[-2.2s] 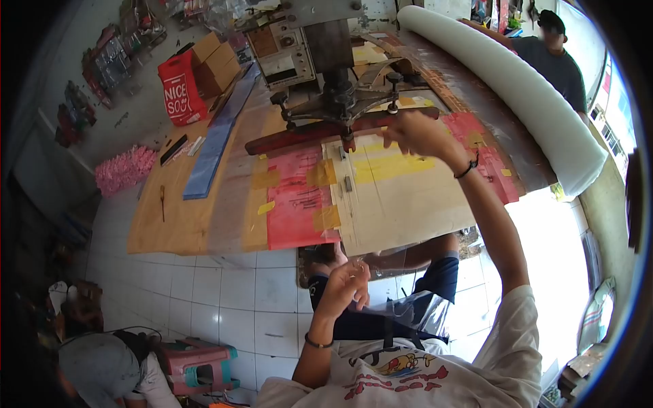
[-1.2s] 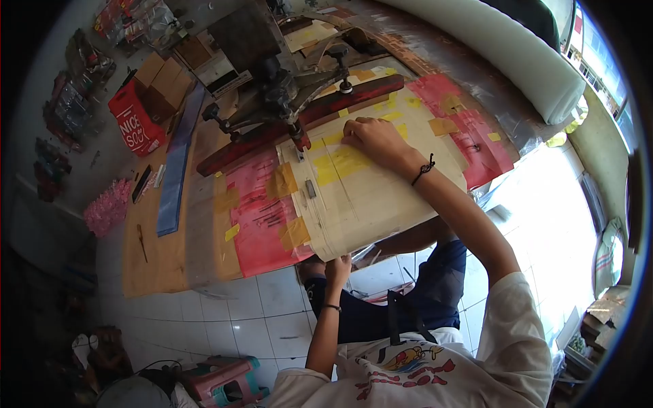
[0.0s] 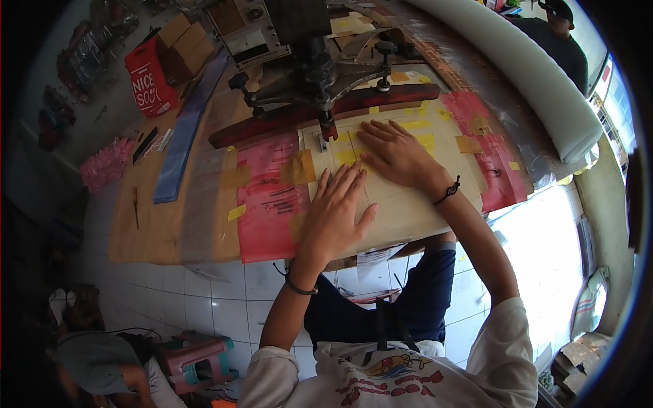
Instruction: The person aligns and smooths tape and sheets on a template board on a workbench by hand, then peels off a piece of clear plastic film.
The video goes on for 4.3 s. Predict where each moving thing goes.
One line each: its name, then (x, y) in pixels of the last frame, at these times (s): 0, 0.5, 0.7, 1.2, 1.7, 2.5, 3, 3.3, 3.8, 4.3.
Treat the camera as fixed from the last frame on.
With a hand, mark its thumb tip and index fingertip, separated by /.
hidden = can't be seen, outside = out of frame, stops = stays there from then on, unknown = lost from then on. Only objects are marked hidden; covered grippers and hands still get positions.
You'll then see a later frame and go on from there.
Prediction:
clear plastic film sheet: (373, 212) (373, 216) (371, 213) (373, 197) (362, 182) (369, 181) (372, 180) (367, 175) (364, 180) (364, 180)
left hand: (373, 205)/(360, 171) (362, 198)/(351, 168) (361, 195)/(347, 165) (369, 205)/(354, 162) (358, 202)/(353, 158) (356, 208)/(358, 165) (355, 206)/(356, 162) (361, 209)/(358, 165) (359, 202)/(354, 164) (358, 201)/(351, 165)
right hand: (366, 155)/(360, 131) (352, 160)/(346, 141) (357, 162)/(346, 145) (353, 147)/(347, 135) (355, 149)/(346, 141) (366, 153)/(363, 147) (362, 155)/(353, 134) (361, 158)/(349, 130) (361, 154)/(354, 127) (364, 149)/(358, 127)

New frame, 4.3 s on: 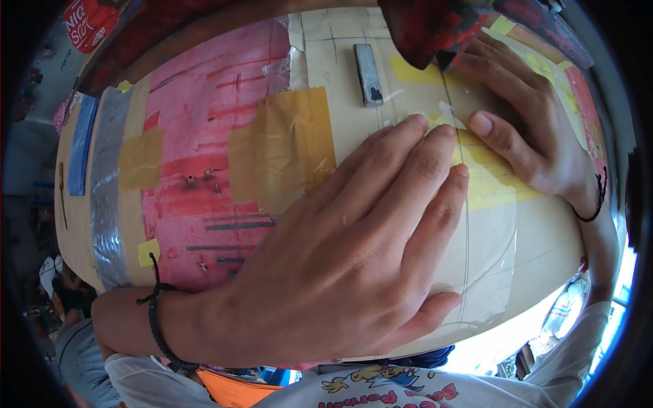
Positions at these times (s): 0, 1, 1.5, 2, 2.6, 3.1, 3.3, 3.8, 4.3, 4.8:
clear plastic film sheet: (474, 230) (474, 230) (460, 239) (458, 249) (459, 249) (467, 247) (469, 248) (471, 247) (473, 244) (465, 280)
left hand: (447, 289)/(454, 177) (437, 290)/(440, 184) (421, 297)/(465, 187) (413, 293)/(463, 187) (415, 295)/(458, 187) (413, 297)/(458, 193) (413, 297)/(458, 193) (421, 300)/(463, 193) (425, 301)/(467, 193) (408, 306)/(470, 230)
right hand: (477, 125)/(456, 56) (493, 128)/(479, 102) (486, 124)/(480, 110) (485, 123)/(481, 109) (484, 121)/(481, 107) (487, 128)/(481, 107) (486, 129)/(480, 109) (490, 128)/(485, 118) (490, 125)/(485, 115) (518, 230)/(520, 185)

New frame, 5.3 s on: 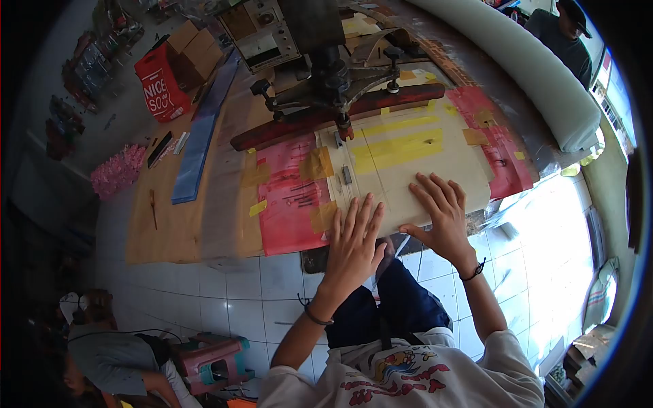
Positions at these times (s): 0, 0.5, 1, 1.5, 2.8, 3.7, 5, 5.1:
clear plastic film sheet: (390, 209) (391, 208) (391, 206) (391, 203) (376, 192) (380, 211) (377, 202) (379, 204)
left hand: (384, 244)/(381, 205) (380, 235)/(380, 210) (380, 234)/(380, 210) (381, 233)/(380, 210) (388, 231)/(373, 184) (379, 212)/(369, 187) (381, 220)/(374, 194) (381, 220)/(373, 194)
right hand: (402, 229)/(414, 187) (400, 227)/(413, 190) (400, 227)/(413, 190) (399, 227)/(413, 191) (363, 153)/(367, 129) (375, 183)/(374, 154) (369, 170)/(361, 154) (368, 172)/(359, 155)

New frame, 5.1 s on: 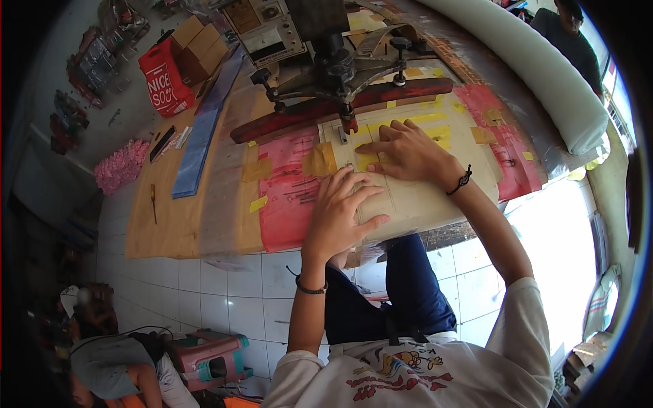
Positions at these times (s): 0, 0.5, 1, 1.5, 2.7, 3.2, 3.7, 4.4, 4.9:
left hand: (385, 218)/(378, 191) (384, 218)/(378, 192) (385, 216)/(376, 190) (384, 212)/(372, 182) (379, 206)/(367, 182) (372, 201)/(367, 183) (375, 201)/(374, 181) stops
right hand: (373, 168)/(364, 151) (409, 169)/(403, 141) (391, 174)/(398, 142) (390, 189)/(382, 159) (359, 142)/(351, 125) (365, 137)/(356, 118) (357, 137)/(350, 124) (373, 160)/(363, 137) (394, 155)/(389, 150)

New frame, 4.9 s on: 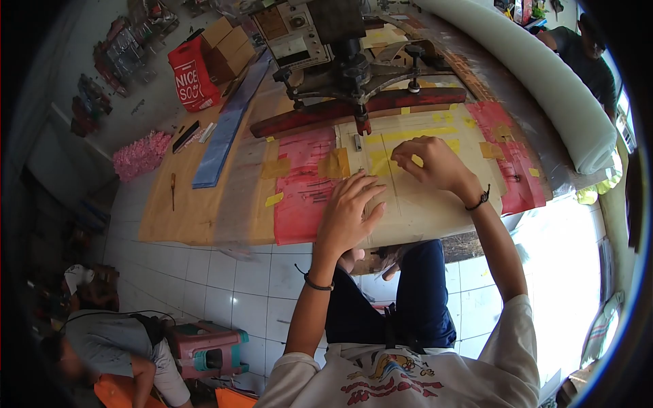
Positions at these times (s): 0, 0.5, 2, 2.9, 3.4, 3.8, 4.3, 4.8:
left hand: (381, 205)/(382, 187) (383, 206)/(383, 188) (378, 238)/(366, 218) (380, 241)/(372, 219) (379, 240)/(371, 220) unknown
right hand: (402, 163)/(398, 158) (423, 183)/(421, 179) (412, 220)/(414, 197) (405, 192)/(399, 174) stops

